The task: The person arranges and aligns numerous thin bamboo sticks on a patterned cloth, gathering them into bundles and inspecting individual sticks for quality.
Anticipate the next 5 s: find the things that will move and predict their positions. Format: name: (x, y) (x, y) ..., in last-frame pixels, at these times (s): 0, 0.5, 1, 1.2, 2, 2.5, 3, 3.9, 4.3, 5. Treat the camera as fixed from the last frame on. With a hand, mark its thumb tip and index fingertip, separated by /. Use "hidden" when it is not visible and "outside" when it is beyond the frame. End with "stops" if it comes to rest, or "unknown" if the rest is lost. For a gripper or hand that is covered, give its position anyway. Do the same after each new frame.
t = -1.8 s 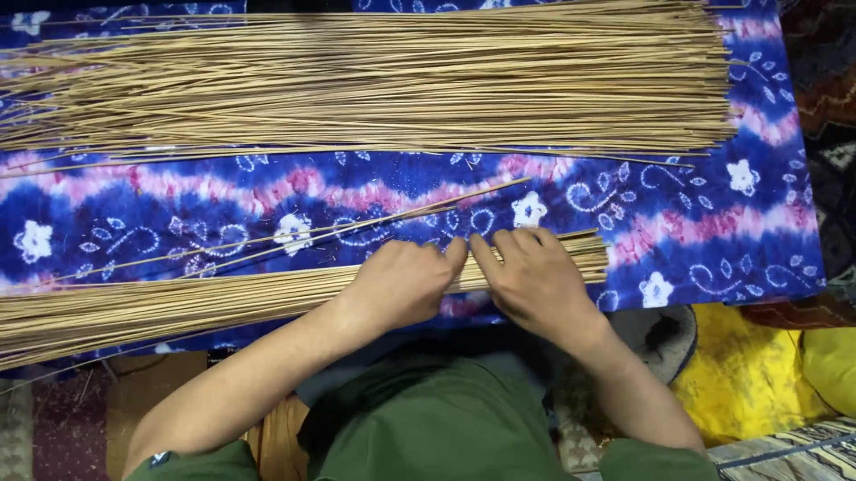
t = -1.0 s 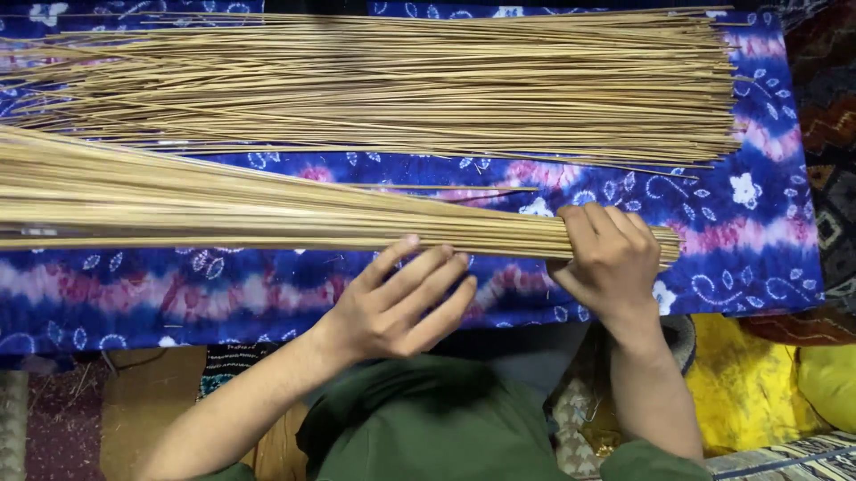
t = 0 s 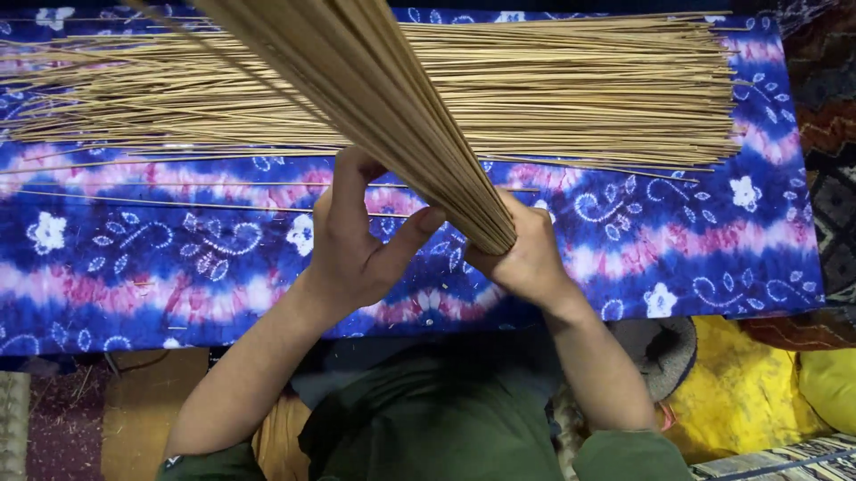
small bundle of bamboo sticks: (361, 80) (333, 77) (561, 70) (575, 72) (603, 50) (533, 46) (516, 49) (634, 47) (607, 51) (574, 70)
left hand: (440, 214)/(400, 145) (472, 160)/(451, 156) (534, 202)/(518, 137) (521, 212)/(512, 158) (506, 209)/(494, 165) (513, 198)/(500, 145) (509, 190)/(499, 140) (562, 190)/(533, 99) (529, 195)/(522, 123) (518, 200)/(507, 127)
right hand: (461, 246)/(471, 226) (426, 259)/(434, 235) (419, 246)/(424, 224) (453, 223)/(457, 208) (471, 213)/(472, 200) (470, 212)/(469, 201) (469, 209)/(465, 201) (474, 204)/(463, 198) (482, 203)/(469, 199) (462, 181)/(431, 182)

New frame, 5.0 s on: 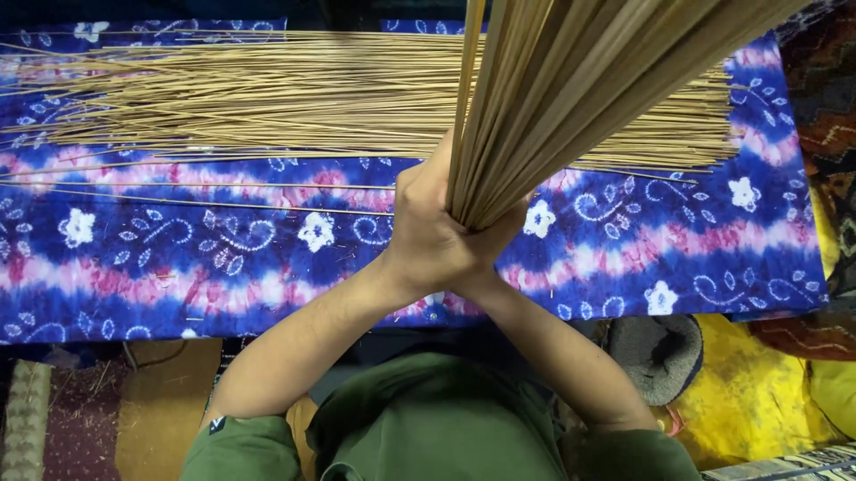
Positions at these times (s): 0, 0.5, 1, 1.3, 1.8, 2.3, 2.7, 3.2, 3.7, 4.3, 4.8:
small bundle of bamboo sticks: (575, 80) (428, 77) (193, 196) (247, 238) (279, 274) (301, 273) (317, 264) (255, 277) (269, 281) stops
pair of thin bamboo sticks: (274, 196) (274, 196) (274, 196) (274, 196) (274, 196) (274, 196) (274, 196) (293, 190) (311, 198) (319, 198) (327, 204)
left hand: (524, 199)/(514, 131) (505, 185)/(488, 191) (458, 205)/(416, 194) (371, 216)/(333, 202) (345, 243)/(323, 253) (379, 246)/(367, 250) (461, 342)/(457, 321) (422, 222)/(425, 180) (416, 213)/(414, 206) (430, 198)/(425, 202) (472, 213)/(462, 201)
right hand: (471, 183)/(441, 184) (491, 180)/(452, 182) (471, 245)/(484, 226) (529, 244)/(540, 225) (531, 253)/(528, 231) (503, 280)/(498, 252) (509, 245)/(501, 244) (483, 279)/(483, 262) (483, 277)/(476, 262) (484, 274)/(473, 260) (479, 282)/(469, 255)

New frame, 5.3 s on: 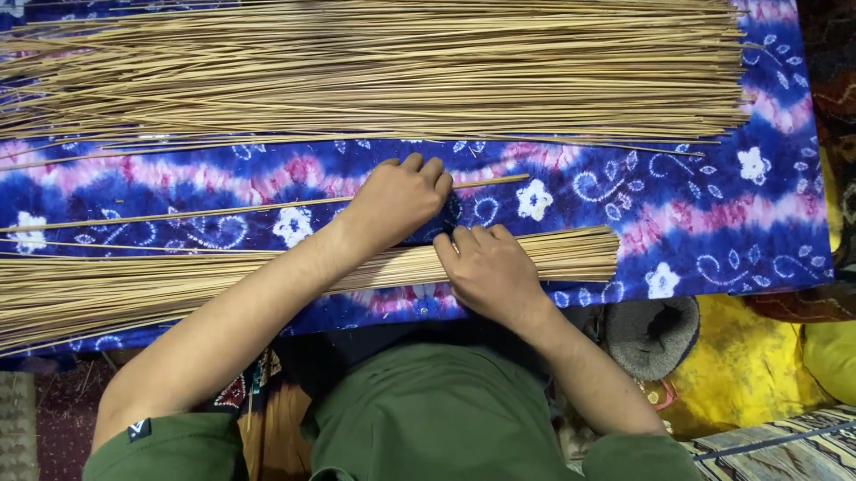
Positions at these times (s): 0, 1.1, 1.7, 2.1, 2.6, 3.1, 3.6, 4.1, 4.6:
pair of thin bamboo sticks: (261, 207) (261, 209) (251, 224) (246, 234) (239, 226) (247, 227) (249, 218) stops
left hand: (434, 187)/(433, 183) (439, 185)/(436, 188) (433, 199)/(423, 186) (425, 198)/(429, 188) (423, 198)/(430, 188) (419, 203)/(426, 191) (425, 202)/(426, 192) stops

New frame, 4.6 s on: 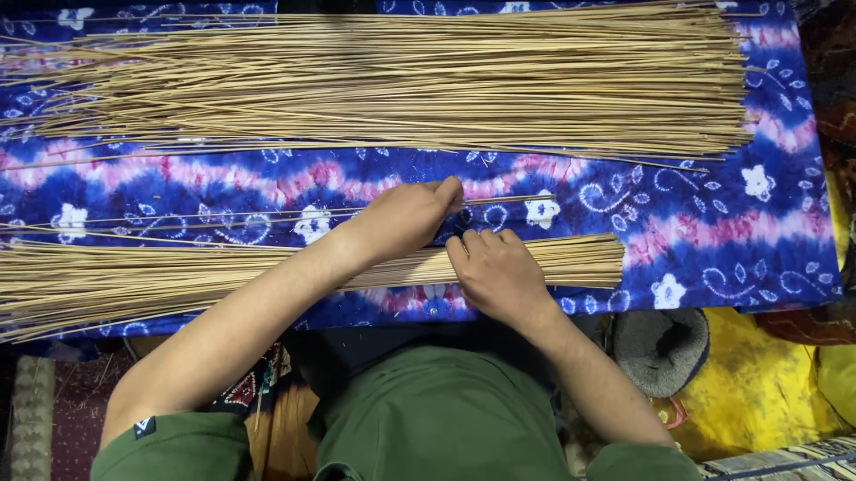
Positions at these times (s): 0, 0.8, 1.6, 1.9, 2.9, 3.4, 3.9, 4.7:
small bundle of bamboo sticks: (247, 266) (256, 266) (266, 263) (270, 263) (287, 258) (304, 251) (330, 247) (330, 237)
pair of thin bamboo sticks: (281, 216) (311, 221) (330, 221) (327, 225) hidden hidden hidden hidden
left hand: (447, 209)/(445, 202) (446, 210)/(463, 205) (404, 226)/(412, 222) (420, 226)/(426, 225) (426, 288)/(431, 221) (355, 255)/(360, 236) (393, 257)/(403, 226) (370, 249)/(360, 207)
right hand: (471, 268)/(465, 251) (465, 227)/(468, 233) (473, 221)/(477, 231) (469, 220)/(472, 230) (472, 223)/(458, 199) (511, 223)/(502, 208) (480, 248)/(470, 228) (469, 252)/(468, 214)

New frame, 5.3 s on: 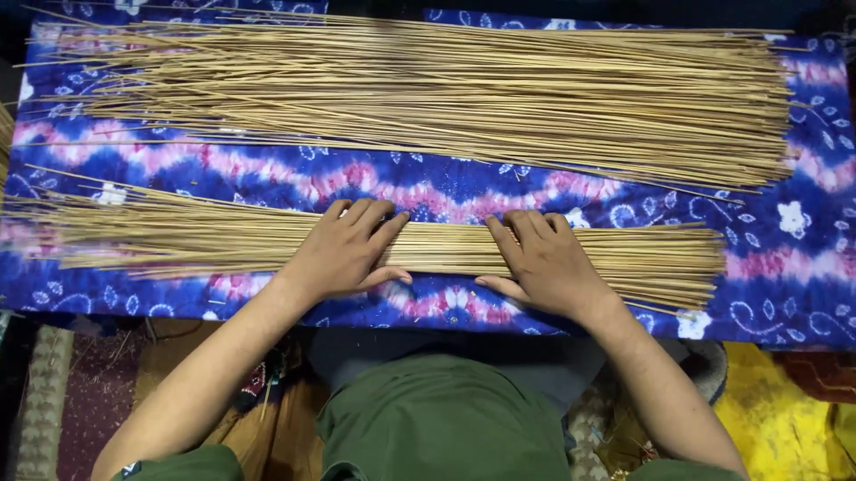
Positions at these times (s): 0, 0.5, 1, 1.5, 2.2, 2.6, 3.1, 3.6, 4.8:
small bundle of bamboo sticks: (368, 246) (374, 262) stops
single thin bamboo stick: hidden hidden hidden hidden (425, 93) (433, 89) (482, 110) (466, 148) (438, 170)
left hand: (410, 277)/(403, 214) (442, 190)/(442, 155) (456, 139)/(453, 131) (440, 123)/(439, 123) (316, 76)/(310, 71) (314, 74)/(316, 80) (367, 111)/(364, 112) (411, 114)/(405, 118) (430, 152)/(436, 139)
right hand: (480, 276)/(490, 218) (475, 275)/(475, 197) (490, 154)/(491, 137) (522, 147)/(505, 125) (574, 93)/(563, 93) (620, 96)/(631, 67) (645, 108)/(647, 82) (517, 176)/(501, 148) (434, 203)/(414, 180)

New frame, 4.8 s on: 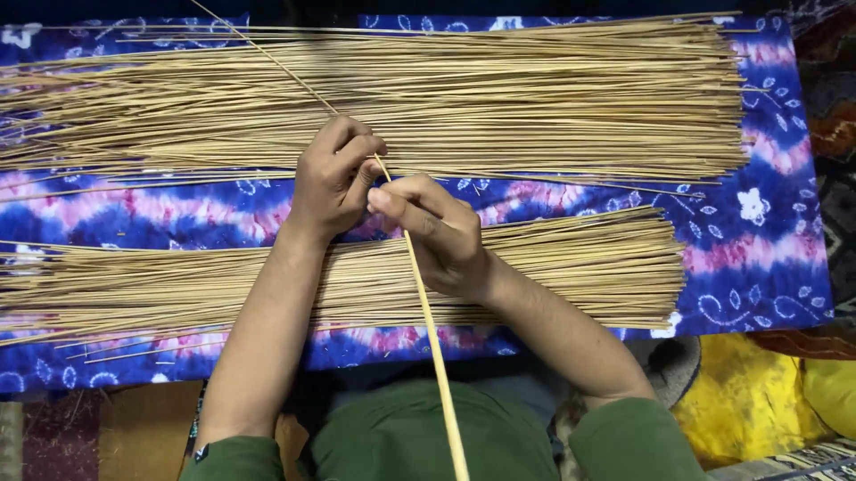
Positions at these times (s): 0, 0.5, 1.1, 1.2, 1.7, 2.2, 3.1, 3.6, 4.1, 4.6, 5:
single thin bamboo stick: (391, 184) (398, 195) (401, 204) (402, 203) (402, 207) (403, 211) (402, 207) (411, 209) (406, 213) (444, 197) (461, 129)
left hand: (381, 167)/(387, 153) (392, 181)/(394, 166) (392, 185)/(392, 167) (392, 184)/(392, 168) (393, 187)/(393, 170) (391, 190)/(393, 169) (389, 187)/(390, 170) (390, 179)/(392, 165) (386, 186)/(388, 168) (391, 166)/(389, 153) (350, 128)/(354, 107)
right hand: (388, 218)/(365, 198) (397, 228)/(380, 221) (403, 239)/(387, 243) (402, 239)/(390, 240) (403, 245)/(384, 253) (427, 260)/(400, 285) (429, 289)/(418, 304) (430, 282)/(428, 311) (435, 308)/(422, 344) (473, 237)/(488, 202) (589, 127)/(590, 106)

